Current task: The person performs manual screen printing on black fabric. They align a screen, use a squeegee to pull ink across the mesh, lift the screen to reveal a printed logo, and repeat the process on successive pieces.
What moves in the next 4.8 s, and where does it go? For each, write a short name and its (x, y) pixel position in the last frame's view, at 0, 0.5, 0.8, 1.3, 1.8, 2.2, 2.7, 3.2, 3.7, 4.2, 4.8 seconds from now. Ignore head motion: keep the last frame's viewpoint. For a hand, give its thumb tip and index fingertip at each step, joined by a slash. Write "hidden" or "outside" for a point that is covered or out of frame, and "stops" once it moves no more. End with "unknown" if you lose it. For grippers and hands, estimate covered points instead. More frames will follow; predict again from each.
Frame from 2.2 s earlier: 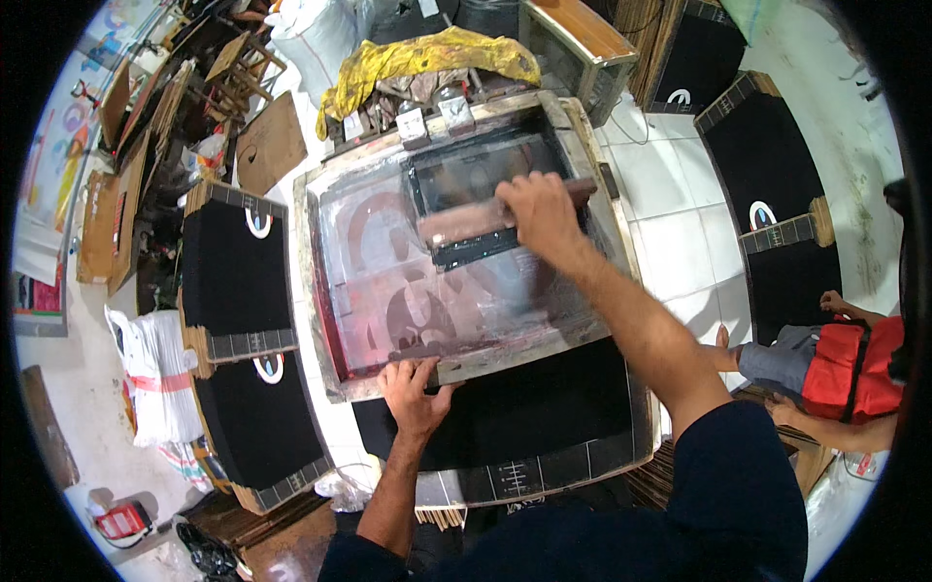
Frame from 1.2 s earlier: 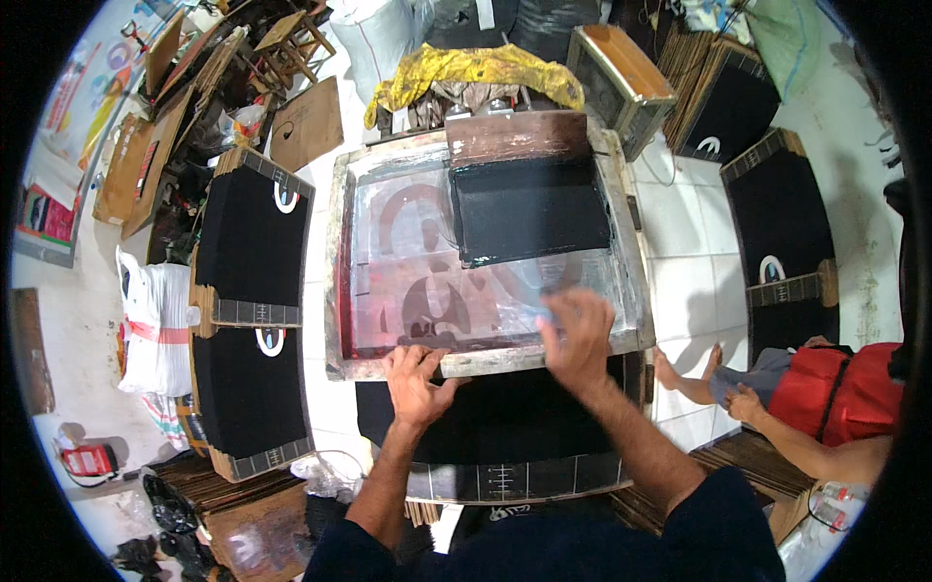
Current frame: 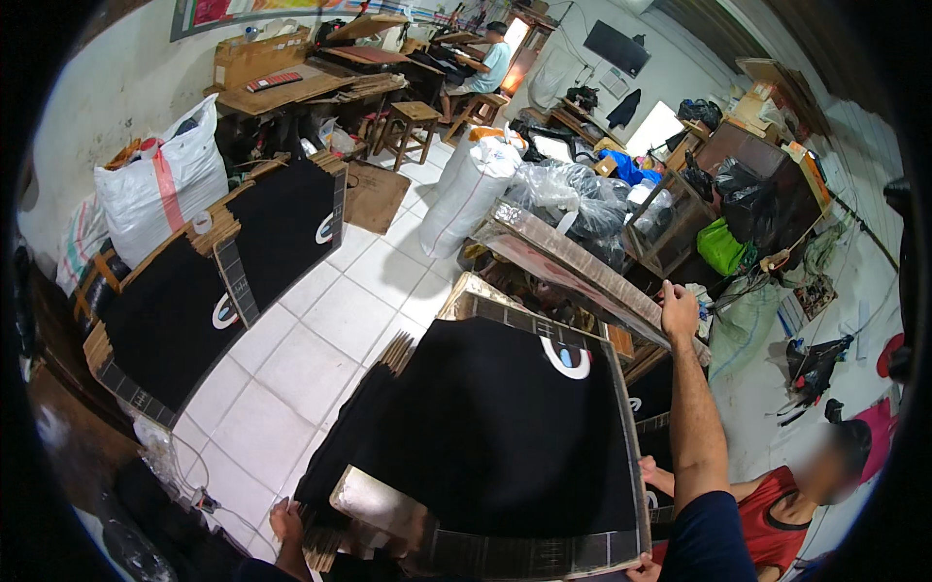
wooden squeegee: (576, 329) (576, 329) (576, 329) (576, 329) (576, 329) (576, 329) (576, 329) (576, 329) (556, 334) (560, 342) (564, 336)
wood-framed printing screen: (582, 279) (576, 265) (575, 264) (581, 273) (590, 278) (597, 274) (592, 279) (503, 375) (494, 380) stops
board with black fabric: hidden (302, 389) (214, 316) (387, 415) (476, 443) (477, 440) (479, 430) (475, 475) stops
left hand: (294, 502)/(288, 502) (224, 408)/(225, 408) (35, 334)/(37, 339) (215, 447)/(219, 456) (350, 478)/(323, 467) (348, 470)/(315, 438) (355, 468)/(315, 439) (383, 376)/(393, 389) (444, 455)/(447, 421) (438, 456)/(443, 424) (437, 457)/(440, 428)
right hand: (667, 281)/(664, 296) (670, 269)/(669, 279) (668, 262)/(668, 269) (661, 273)/(661, 278) (662, 268)/(661, 272) (667, 256)/(671, 266) (659, 269)/(657, 274) (547, 413)/(562, 400) (548, 345)/(550, 328) (545, 351)/(551, 345) (548, 348)/(553, 340)

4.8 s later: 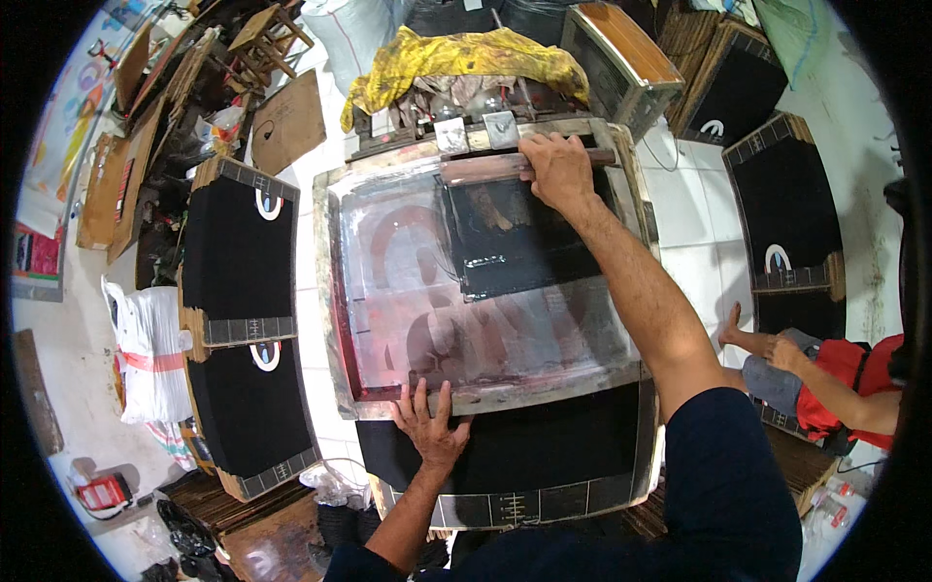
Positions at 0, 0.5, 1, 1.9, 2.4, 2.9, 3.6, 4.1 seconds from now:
wooden squeegee: (526, 166) (558, 294) (557, 277) (529, 146) stops
wood-framed printing screen: (484, 271) (488, 273) (484, 273) (485, 302) (427, 115) (420, 50) (396, 50) (384, 83)
board with black fabric: hidden hidden hidden hidden hidden (397, 414) (199, 516) (366, 432)
left hand: (469, 411)/(447, 385) (468, 403)/(446, 378) (463, 410)/(444, 389) (462, 429)/(423, 392) (396, 455)/(396, 462) (406, 480)/(406, 477) outside/(195, 580) (313, 514)/(322, 513)
right hand: (532, 172)/(530, 158) (560, 279)/(553, 268) (553, 262)/(546, 244) (556, 369)/(583, 335) outside outside outside outside

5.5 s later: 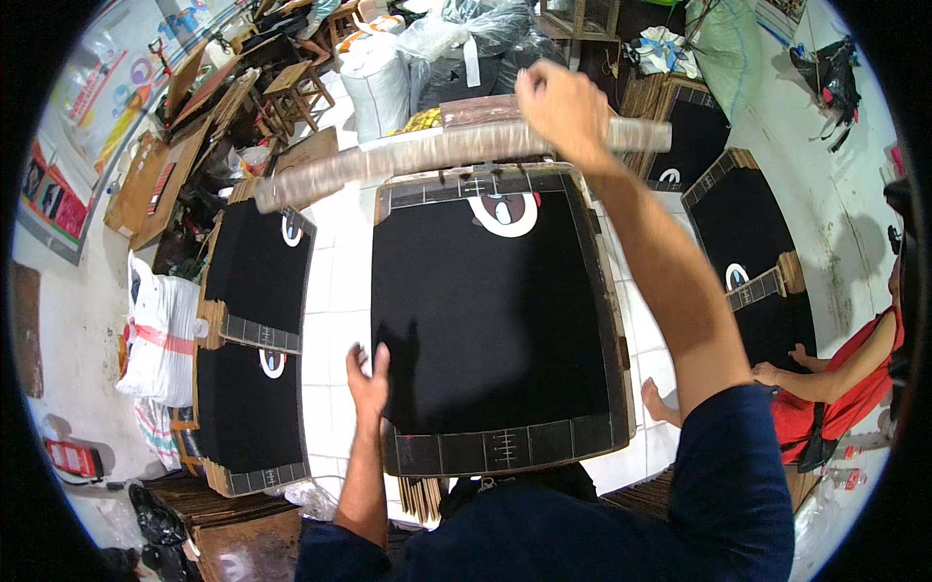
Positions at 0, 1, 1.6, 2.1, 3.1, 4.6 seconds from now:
wooden squeegee: (495, 111) (494, 187) (522, 234) (516, 217) (521, 240) hidden
wood-framed printing screen: (466, 153) (478, 265) (477, 263) (476, 265) (479, 257) (456, 111)
left hand: (383, 349)/(357, 344) (476, 367)/(452, 334) (481, 368)/(456, 335) (481, 366)/(454, 334) (478, 353)/(461, 333) (411, 471)/(412, 473)
right hand: (523, 81)/(531, 83) (505, 190)/(503, 174) (526, 236)/(522, 221) (523, 219)/(517, 206) (529, 241)/(522, 223) (536, 34)/(554, 45)

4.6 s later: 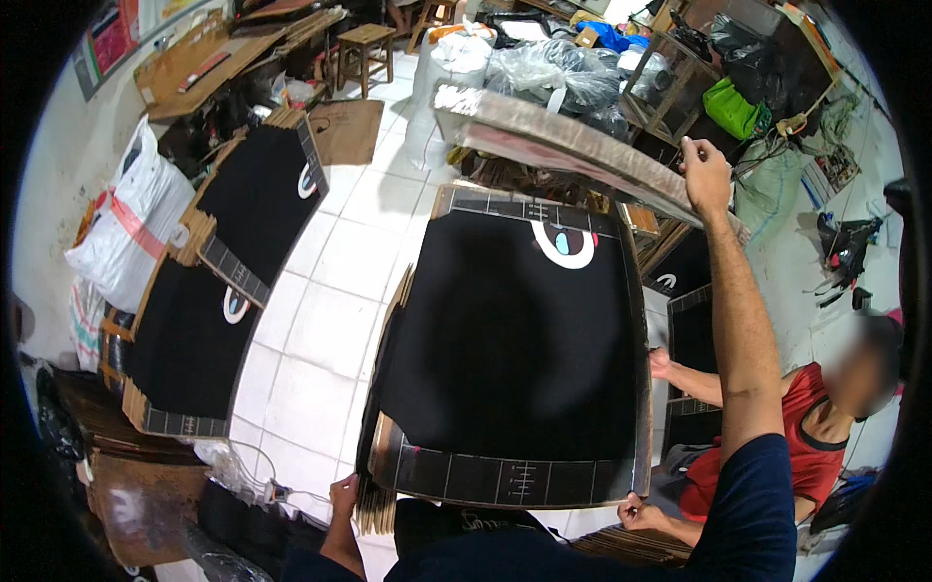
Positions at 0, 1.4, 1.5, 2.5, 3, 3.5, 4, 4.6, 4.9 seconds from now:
wooden squeegee: hidden hidden hidden hidden hidden (622, 166) (622, 166) (593, 216) (592, 218)
wood-framed printing screen: (582, 157) (586, 141) (585, 142) (584, 170) (591, 150) (587, 180) (518, 287) (509, 295) (508, 296)
board with black fabric: (373, 400) (194, 452) (182, 453) (504, 362) (506, 357) (515, 351) (543, 376) stops
right hand: (685, 138)/(686, 151) (659, 105)/(664, 99) (659, 102)/(663, 93) (667, 150)/(669, 151) (679, 121)/(682, 130) (666, 159)/(663, 166) (563, 320)/(575, 304) (560, 242)/(562, 228) (557, 237)/(562, 226)

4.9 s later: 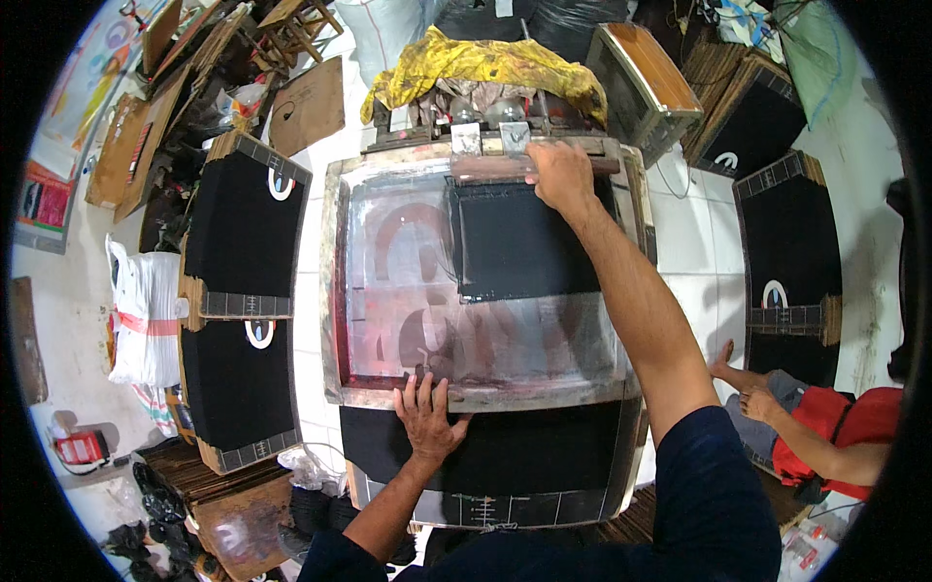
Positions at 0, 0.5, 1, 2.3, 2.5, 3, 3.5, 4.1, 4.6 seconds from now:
wooden squeegee: (533, 169) (527, 210) (541, 272) (529, 154) stops
wood-framed printing screen: (484, 276) (482, 276) (483, 279) (480, 277) (482, 278) (442, 262) (447, 70) (438, 73) (434, 73)
board with black fabric: hidden hidden hidden hidden hidden hidden (394, 383) (365, 380) (182, 430)
left hand: (468, 410)/(443, 381) (474, 408)/(447, 380) (473, 407)/(446, 376) (457, 412)/(442, 388) (459, 411)/(442, 386) (315, 366)/(261, 349) (392, 472)/(395, 466) (350, 459)/(352, 459) (151, 545)/(157, 539)
right hand: (532, 176)/(534, 158) (547, 215)/(542, 195) (556, 273)/(549, 251) (532, 160)/(528, 125) (552, 218)/(558, 190) (620, 225)/(652, 198) outside outside outside

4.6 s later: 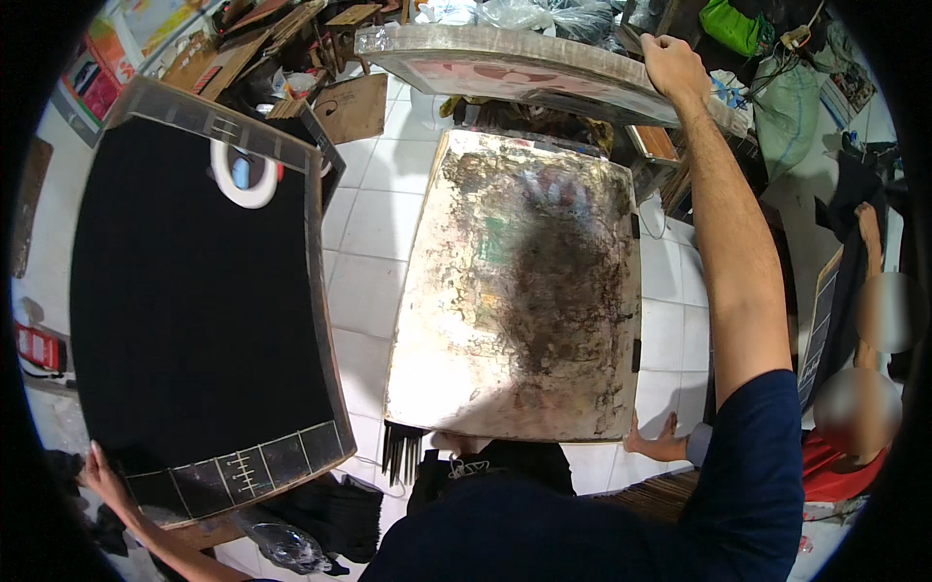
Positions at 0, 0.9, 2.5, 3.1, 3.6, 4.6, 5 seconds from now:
wooden squeegee: (571, 147) (571, 147) (571, 147) (562, 159) (568, 190) (574, 213) (571, 214)
wood-framed printing screen: (546, 79) (549, 87) (534, 224) (525, 218) (525, 219) (530, 218) (533, 214)
board with black fabric: (204, 306) (510, 303) (508, 362) stops
left hand: (97, 439)/(106, 439) (396, 374)/(370, 374) (438, 309)/(430, 330) (494, 335)/(477, 299) (500, 333)/(480, 297) (487, 318)/(480, 297) (490, 318)/(482, 294)
right hand: (647, 39)/(654, 40) (648, 50)/(652, 60) (573, 204)/(590, 171) (560, 166)/(565, 155) (568, 201)/(568, 188) (576, 220)/(574, 204) (574, 226)/(571, 206)

